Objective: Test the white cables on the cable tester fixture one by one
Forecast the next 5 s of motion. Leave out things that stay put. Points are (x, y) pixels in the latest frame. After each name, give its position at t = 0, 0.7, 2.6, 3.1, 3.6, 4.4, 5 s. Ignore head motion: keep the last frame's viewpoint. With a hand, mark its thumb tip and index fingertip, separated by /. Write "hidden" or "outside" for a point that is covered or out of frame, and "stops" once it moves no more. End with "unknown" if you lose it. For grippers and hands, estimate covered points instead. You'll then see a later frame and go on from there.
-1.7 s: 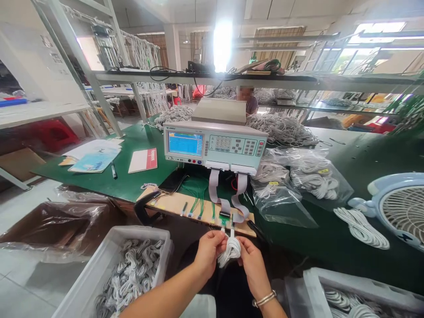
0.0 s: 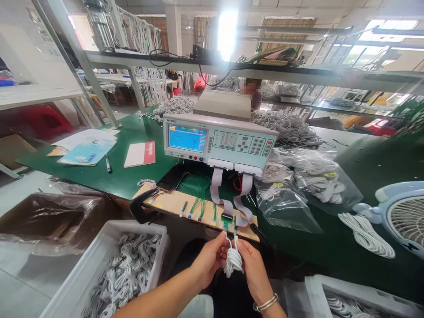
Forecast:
coiled white cable: hidden hidden outside (219, 275) (225, 278) (232, 267) (235, 262)
coiled white cable: hidden hidden outside (264, 278) (245, 293) (256, 291) (256, 285)
right hand: (235, 240)/(230, 243) (236, 240)/(231, 245) outside (261, 269)/(258, 246) (240, 260)/(234, 253) (239, 248)/(235, 253) (240, 244)/(235, 244)

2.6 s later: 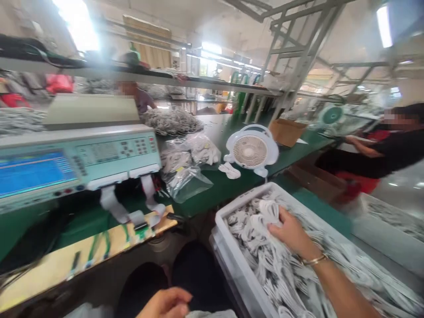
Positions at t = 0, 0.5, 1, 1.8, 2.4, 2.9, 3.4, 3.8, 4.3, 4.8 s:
coiled white cable: (266, 212) (140, 276) (145, 273) (153, 257) (154, 251) (151, 250) (146, 249) (137, 274) hidden hidden
coiled white cable: (270, 221) (159, 244) (165, 266) (175, 255) (174, 250) (169, 256) (159, 248) (152, 259) (144, 275) (147, 261)
right hand: (271, 227)/(267, 210) (155, 240)/(153, 224) (153, 245)/(150, 244) (153, 237)/(154, 243) (152, 233)/(152, 236) (152, 233)/(151, 237) (143, 233)/(146, 240) (140, 259)/(146, 269) (146, 237)/(143, 244) (151, 247)/(154, 245)

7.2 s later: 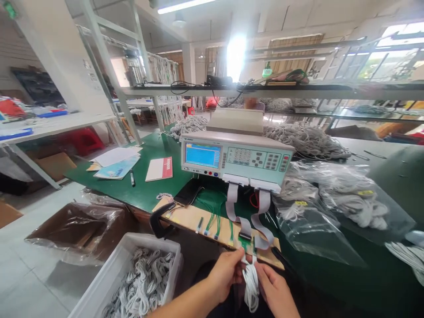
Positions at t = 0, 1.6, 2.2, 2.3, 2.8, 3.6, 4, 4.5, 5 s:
coiled white cable: hidden hidden outside (246, 306) (248, 310) (260, 305) (254, 294) (260, 305) (256, 302)
coiled white cable: hidden hidden outside outside (273, 315) outside outside outside outside

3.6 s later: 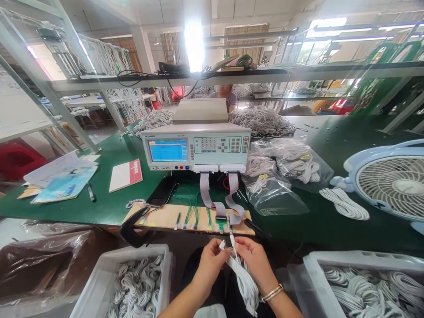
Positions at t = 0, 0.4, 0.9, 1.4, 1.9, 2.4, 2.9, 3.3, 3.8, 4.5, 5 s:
coiled white cable: (238, 269) (233, 262) (238, 270) (235, 269) (229, 254) (230, 256) hidden hidden hidden hidden hidden
coiled white cable: (250, 296) (245, 289) (255, 298) (256, 302) (242, 258) (231, 260) (220, 263) (211, 265) (232, 276) (236, 262) (231, 257)
left hand: (231, 248)/(227, 251) (223, 242)/(223, 247) (223, 239)/(220, 245) (222, 238)/(221, 244) (219, 227)/(228, 236) (219, 234)/(226, 238) unknown
right hand: (235, 242)/(232, 241) (233, 241)/(231, 240) (236, 246)/(231, 244) (240, 250)/(234, 246) (230, 235)/(228, 241) (229, 236)/(230, 248) (205, 282)/(206, 287) (221, 264)/(218, 261) (235, 261)/(230, 253) (236, 241)/(231, 239) (232, 238)/(229, 234)

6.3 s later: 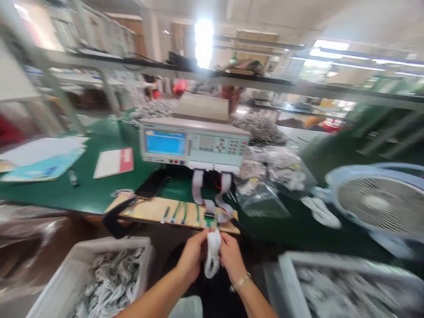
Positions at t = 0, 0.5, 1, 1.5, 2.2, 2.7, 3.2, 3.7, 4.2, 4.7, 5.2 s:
coiled white cable: hidden hidden hidden outside (210, 255) (216, 272) (218, 255) (216, 252) (213, 249) (212, 245) (202, 265)
coiled white cable: hidden hidden hidden outside (224, 269) (234, 289) (231, 259) (231, 268) (229, 272) (223, 251) (215, 256)
right hand: (213, 232)/(207, 241) (215, 284)/(211, 286) outside outside (214, 259)/(217, 260) (222, 251)/(219, 249) (222, 237)/(222, 248) (219, 236)/(218, 241) (220, 237)/(214, 236) (215, 230)/(210, 233) unknown

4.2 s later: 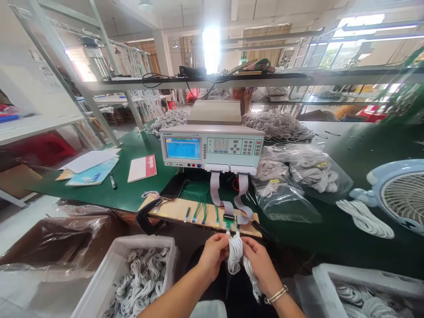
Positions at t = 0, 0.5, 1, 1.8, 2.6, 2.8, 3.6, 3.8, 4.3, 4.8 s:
coiled white cable: (235, 253) (233, 249) (223, 268) hidden hidden hidden hidden hidden hidden hidden
coiled white cable: (252, 277) (244, 255) (237, 260) (225, 267) (232, 280) (226, 277) (229, 280) (230, 282) (243, 285) (235, 271)
left hand: (229, 236)/(230, 239) (228, 226)/(236, 233) (231, 271)/(227, 245) (228, 248)/(237, 257) (237, 266)/(238, 264) (233, 261)/(235, 260) (234, 267)/(232, 262) (233, 263)/(231, 260) (237, 278)/(235, 268) (235, 256)/(231, 247)

